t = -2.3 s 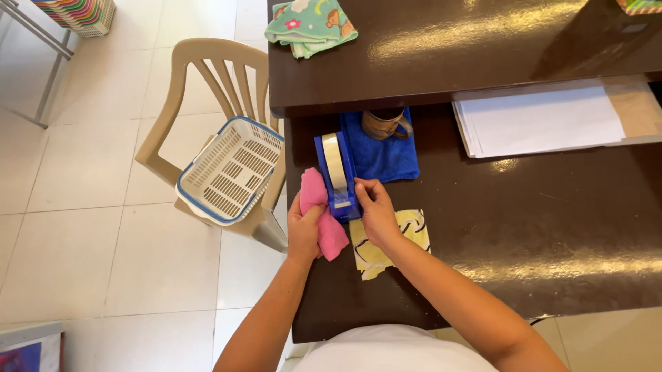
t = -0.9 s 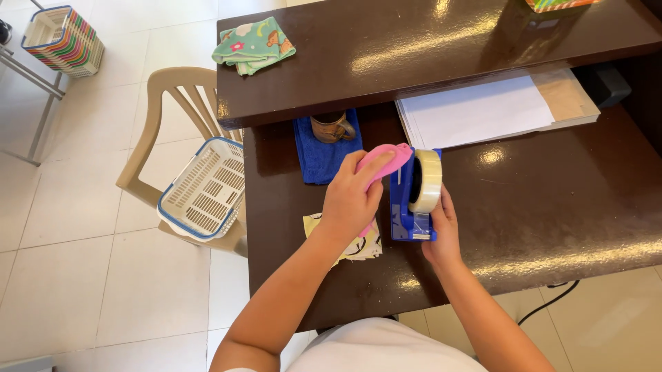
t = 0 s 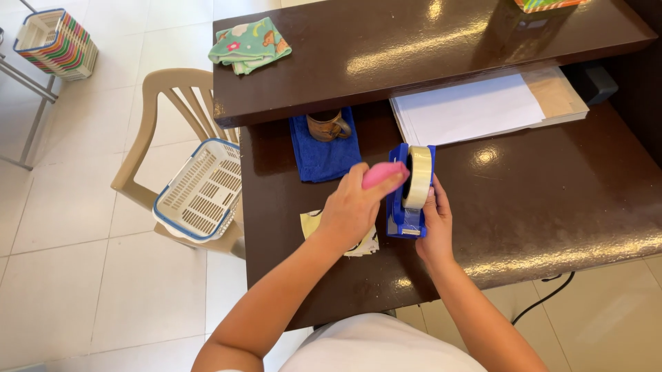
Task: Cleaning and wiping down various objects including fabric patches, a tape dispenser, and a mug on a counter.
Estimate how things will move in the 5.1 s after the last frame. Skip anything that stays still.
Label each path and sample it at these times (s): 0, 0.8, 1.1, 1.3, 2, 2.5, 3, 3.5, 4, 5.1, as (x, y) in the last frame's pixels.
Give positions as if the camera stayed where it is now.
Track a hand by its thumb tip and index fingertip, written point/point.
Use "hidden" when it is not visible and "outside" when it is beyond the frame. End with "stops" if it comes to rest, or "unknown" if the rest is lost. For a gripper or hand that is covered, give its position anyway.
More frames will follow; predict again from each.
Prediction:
blue tape dispenser: (413, 192) (420, 187) (424, 189) (426, 194) (413, 195) (412, 189) (404, 184) (403, 184) (385, 193) (389, 184)
pink cloth: (381, 178) (377, 238) (392, 223) (393, 192) (385, 168) (378, 181) (374, 188) (378, 191) (358, 186) (348, 221)
left hand: (376, 194)/(399, 175) (380, 241)/(391, 209) (396, 217)/(400, 186) (398, 186)/(401, 156) (383, 176)/(392, 143) (373, 182)/(386, 153) (368, 188)/(387, 166) (369, 189)/(389, 177) (361, 188)/(368, 161) (347, 231)/(360, 202)
right hand: (431, 188)/(433, 174) (443, 190)/(440, 179) (442, 192)/(437, 179) (441, 197)/(436, 185) (432, 196)/(426, 185) (432, 192)/(425, 182) (424, 185)/(418, 175) (425, 183)/(418, 173) (412, 185)/(391, 182) (417, 173)/(387, 176)

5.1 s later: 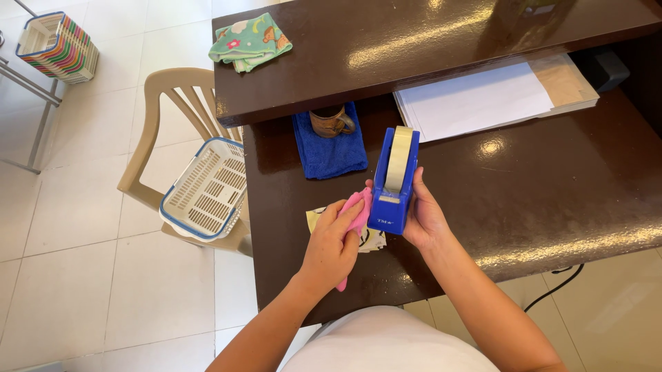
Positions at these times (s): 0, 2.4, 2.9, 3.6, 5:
blue tape dispenser: (395, 180) (398, 181) (400, 181) (400, 183) (411, 182)
pink cloth: (355, 219) (376, 181) (419, 206) (374, 231) (403, 197)
left hand: (354, 229)/(366, 199) (374, 181)/(357, 185) (397, 227)/(423, 193) (375, 225)/(369, 198) (403, 213)/(407, 183)
right hand: (424, 167)/(393, 171) (418, 189)/(388, 189) (415, 189)/(392, 190) (411, 194)/(408, 190) (420, 205)/(410, 191)

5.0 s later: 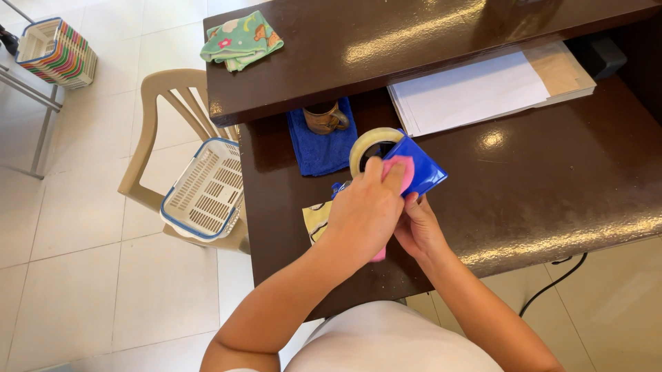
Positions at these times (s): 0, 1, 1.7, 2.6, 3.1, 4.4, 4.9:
blue tape dispenser: (405, 172) (408, 186) (390, 218) (412, 189) (420, 184) (410, 187) (424, 181)
pink cloth: (396, 186) (336, 165) (381, 148) (348, 143) (373, 142) (373, 158) (378, 187)
left hand: (395, 202)/(400, 172) (320, 175)/(347, 173) (379, 154)/(372, 174) (341, 159)/(360, 134) (363, 163)/(379, 140) (369, 172)/(385, 147) (370, 191)/(392, 169)
right hand: (414, 195)/(405, 181) (449, 171)/(398, 166) (407, 177)/(362, 210) (423, 153)/(374, 173) (438, 151)/(400, 144) (427, 170)/(390, 176) (442, 163)/(406, 171)

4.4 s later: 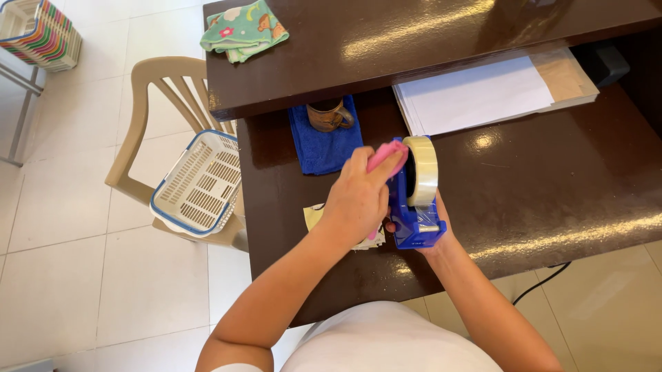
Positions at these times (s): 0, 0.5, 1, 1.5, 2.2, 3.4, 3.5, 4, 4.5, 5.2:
blue tape dispenser: (417, 193) (431, 187) (435, 180) (440, 178) (443, 178) (442, 166) (444, 167) (436, 167) (431, 180) (429, 194)
pink cloth: (386, 165) (389, 195) (403, 198) (394, 233) (397, 246) (413, 216) (417, 214) (411, 216) (398, 220) (387, 170)
left hand: (381, 180)/(399, 154) (381, 199)/(405, 177) (391, 213)/(418, 191) (388, 225)/(419, 203) (399, 229)/(415, 199) (407, 232)/(431, 214) (410, 230)/(434, 213) (402, 231)/(428, 223) (395, 224)/(412, 205) (389, 171)/(395, 142)
right hand: (435, 177)/(397, 181) (450, 170)/(413, 176) (459, 170)/(417, 172) (455, 176)/(420, 172) (465, 169)/(420, 168) (474, 171)/(447, 177) (476, 170)/(448, 177) (463, 171)/(418, 168) (451, 179)/(411, 175) (447, 184)/(418, 187)

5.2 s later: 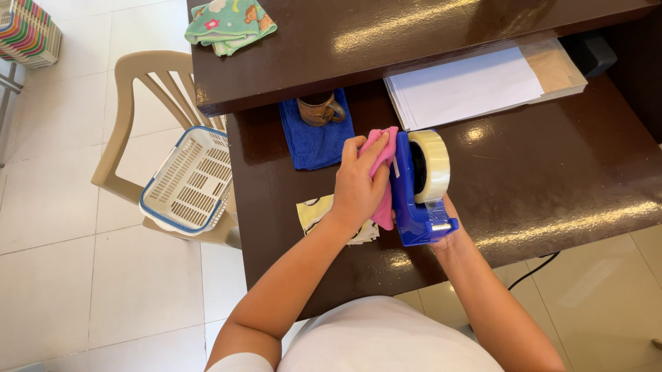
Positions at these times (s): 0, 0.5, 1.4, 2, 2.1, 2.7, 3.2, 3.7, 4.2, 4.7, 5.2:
blue tape dispenser: (422, 189) (414, 203) (405, 230) (399, 231) (399, 230) (390, 227) (376, 225) (401, 191) (406, 180) (416, 172) (418, 153)
pink cloth: (381, 165) (361, 181) (352, 189) (373, 169) (379, 177) (365, 171) (360, 166) (353, 159) (375, 180) (370, 234) (384, 207)
left hand: (383, 166)/(387, 137) (364, 168)/(381, 151) (348, 181)/(378, 178) (357, 162)/(387, 173) (361, 168)/(391, 184) (355, 156)/(379, 175) (357, 153)/(385, 172) (350, 154)/(368, 128) (372, 190)/(386, 155) (369, 216)/(385, 186) (376, 221)/(398, 206)
right hand: (440, 178)/(411, 182) (421, 169)/(391, 173) (409, 186)/(380, 221) (401, 184)/(371, 217) (399, 186)/(369, 216) (386, 182)/(368, 210) (383, 179)/(370, 209) (422, 169)/(380, 177) (427, 162)/(387, 165) (441, 163)/(402, 160) (452, 161)/(425, 154)

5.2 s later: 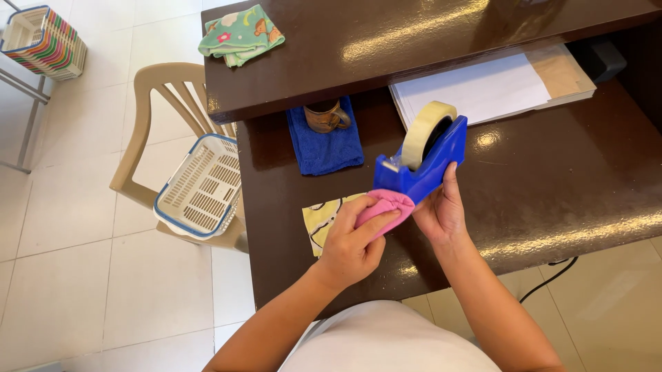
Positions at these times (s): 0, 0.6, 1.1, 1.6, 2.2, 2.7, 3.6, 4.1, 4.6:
blue tape dispenser: (421, 157) (411, 151) (399, 161) (386, 170) (385, 179) (370, 206) (294, 206) (298, 197) (429, 188)
pink cloth: (385, 209) (381, 184) (401, 206) (379, 201) (381, 219) (268, 231) (276, 236) (277, 222) (404, 207)
left hand: (377, 222)/(398, 208) (381, 210)/(394, 177) (403, 214)/(416, 185) (424, 201)/(427, 186) (387, 242)/(396, 223) (262, 221)/(266, 192) (271, 222)/(262, 196) (278, 214)/(270, 189) (404, 199)/(403, 174)
right hand: (455, 164)/(428, 158) (427, 177)/(422, 167) (416, 190)/(410, 183) (409, 195)/(406, 189) (414, 194)/(394, 189) (398, 189)/(361, 188) (312, 183)/(297, 190) (316, 181)/(304, 188) (448, 179)/(435, 174)

